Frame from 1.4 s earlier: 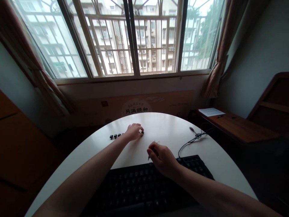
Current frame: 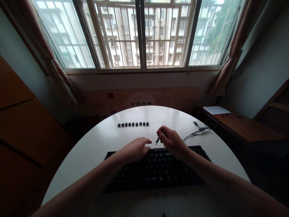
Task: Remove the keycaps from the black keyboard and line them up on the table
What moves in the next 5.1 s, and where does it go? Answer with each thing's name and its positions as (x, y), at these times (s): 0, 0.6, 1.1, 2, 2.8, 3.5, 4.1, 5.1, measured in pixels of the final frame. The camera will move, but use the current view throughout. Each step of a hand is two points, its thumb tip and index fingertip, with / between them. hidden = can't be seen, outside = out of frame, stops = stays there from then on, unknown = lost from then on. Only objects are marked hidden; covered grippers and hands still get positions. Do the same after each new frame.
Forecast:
wire keycap puller: (161, 134) (168, 124) (161, 140) (161, 143) (164, 139) (160, 145) (160, 145) (165, 137)
black keycap: hidden hidden (156, 150) (156, 150) (156, 144) (150, 145) (149, 143) (146, 136)
left hand: (150, 148)/(153, 144) (152, 149)/(153, 151) (151, 149)/(154, 151) (151, 148)/(154, 151) (151, 146)/(155, 146) (151, 144)/(152, 140) (150, 143)/(150, 138) (146, 140)/(148, 136)
right hand: (158, 133)/(159, 137) (166, 118)/(166, 124) (160, 137)/(161, 141) (157, 145)/(158, 147) (162, 139)/(162, 141) (157, 148)/(157, 147) (156, 147)/(156, 146) (162, 137)/(163, 138)

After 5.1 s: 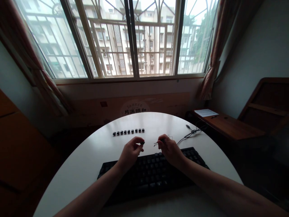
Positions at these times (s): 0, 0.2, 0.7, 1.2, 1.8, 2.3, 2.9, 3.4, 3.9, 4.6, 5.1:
black keycap: (142, 143) (142, 142) (142, 143) (143, 124) (147, 128) stops
black keycap: hidden hidden hidden hidden hidden hidden hidden hidden (156, 155) (156, 155) (156, 149)
left hand: (143, 146)/(144, 143) (142, 145)/(145, 142) (145, 146)/(145, 142) (143, 126)/(144, 125) (147, 130)/(147, 129) (147, 130)/(147, 129) (146, 130)/(146, 127) (143, 115)/(143, 109) (151, 153)/(152, 157) (151, 154)/(153, 157) (151, 151)/(153, 151)
right hand: (158, 142)/(159, 143) (158, 142)/(159, 143) (157, 143)/(157, 144) (155, 143)/(156, 145) (155, 145)/(156, 146) (155, 145)/(156, 145) (155, 144)/(156, 145) (160, 139)/(161, 140) (160, 141)/(160, 145) (157, 148)/(158, 151) (160, 143)/(161, 145)

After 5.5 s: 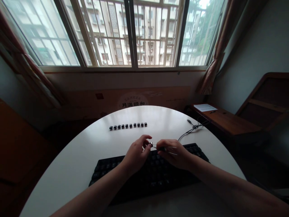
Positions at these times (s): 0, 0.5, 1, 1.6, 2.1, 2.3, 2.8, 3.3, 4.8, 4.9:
wire keycap puller: (162, 149) (159, 150) (165, 141) (166, 136) (172, 130) (172, 130) (175, 129) (175, 129) (166, 139) (165, 139)
black keycap: (151, 145) (149, 146) (146, 141) (142, 118) (149, 122) stops
left hand: (150, 145)/(152, 140) (148, 146)/(149, 140) (149, 141)/(150, 142) (144, 120)/(145, 119) (151, 122)/(152, 122) (149, 123)/(152, 121) (148, 125)/(150, 122) (148, 124)/(151, 122) (156, 148)/(157, 151) (156, 148)/(157, 151)
right hand: (158, 153)/(158, 152) (155, 153)/(155, 150) (159, 140)/(160, 140) (162, 135)/(161, 137) (171, 128)/(168, 131) (172, 128)/(169, 131) (174, 127)/(171, 130) (174, 127)/(171, 130) (165, 134)/(165, 140) (164, 134)/(166, 141)

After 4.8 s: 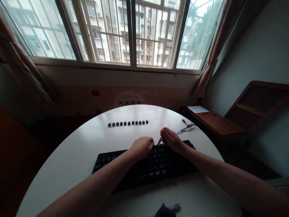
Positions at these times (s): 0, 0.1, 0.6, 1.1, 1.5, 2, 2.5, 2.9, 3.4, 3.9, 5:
wire keycap puller: (163, 136) (162, 136) (162, 139) (163, 139) (167, 137) (165, 140) (170, 135) (171, 135) (169, 139) (161, 119) (160, 117)
black keycap: (158, 146) (158, 146) (158, 146) (158, 146) (157, 139) (155, 137) (153, 134) (156, 134) (157, 136) (152, 121) (150, 121)
left hand: (154, 144)/(154, 147) (153, 144)/(154, 147) (154, 144)/(153, 147) (154, 143)/(154, 147) (154, 137)/(156, 137) (155, 138)/(158, 134) (155, 136)/(156, 130) (157, 137)/(155, 134) (158, 139)/(155, 137) (152, 144)/(152, 146) (152, 143)/(152, 145)
right hand: (162, 131)/(162, 136) (162, 131)/(162, 137) (159, 139)/(160, 142) (161, 138)/(161, 140) (162, 139)/(163, 139) (161, 141)/(161, 141) (167, 136)/(165, 137) (167, 135)/(164, 138) (160, 141)/(156, 137) (153, 123)/(152, 122) (151, 118)/(151, 117)

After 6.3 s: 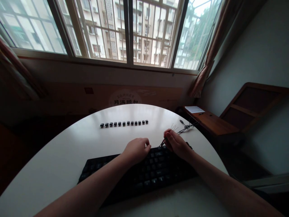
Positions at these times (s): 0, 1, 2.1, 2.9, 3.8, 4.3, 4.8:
wire keycap puller: (166, 138) (165, 142) (164, 148) (171, 140) (172, 142) (160, 119) (158, 118)
black keycap: (160, 148) (160, 148) (152, 140) (150, 135) (159, 138) (151, 121) (150, 122)
left hand: (150, 146)/(149, 148) (150, 146)/(149, 148) (151, 141)/(151, 143) (149, 138)/(149, 140) (154, 141)/(154, 144) (151, 144)/(153, 147) (152, 143)/(153, 146)
right hand: (167, 133)/(166, 139) (161, 144)/(162, 145) (162, 150)/(160, 149) (167, 138)/(165, 140) (160, 142)/(159, 138) (152, 123)/(151, 122) (151, 123)/(149, 122)

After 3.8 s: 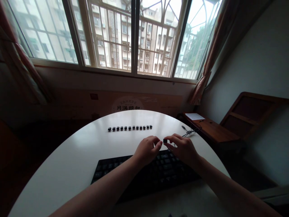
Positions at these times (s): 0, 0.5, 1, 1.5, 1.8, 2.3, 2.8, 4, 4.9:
wire keycap puller: (177, 145) (164, 124) (162, 124) (162, 123) (163, 114) (190, 130) (179, 136) (178, 140) (176, 140)
black keycap: (165, 141) (155, 125) stops
left hand: (161, 143)/(161, 146) (158, 146)/(159, 149) (158, 146)/(159, 149) (158, 145)/(159, 148) (158, 146)/(159, 149) (159, 146)/(159, 149) (160, 150)/(161, 152) (168, 156)/(169, 152) (167, 156)/(169, 155)
right hand: (167, 144)/(165, 141) (157, 127)/(155, 126) (155, 128)/(153, 127) (155, 129)/(153, 127) (156, 114)/(155, 115) (193, 123)/(187, 132) (174, 136)/(173, 135) (175, 138)/(174, 141) (173, 139)/(172, 142)

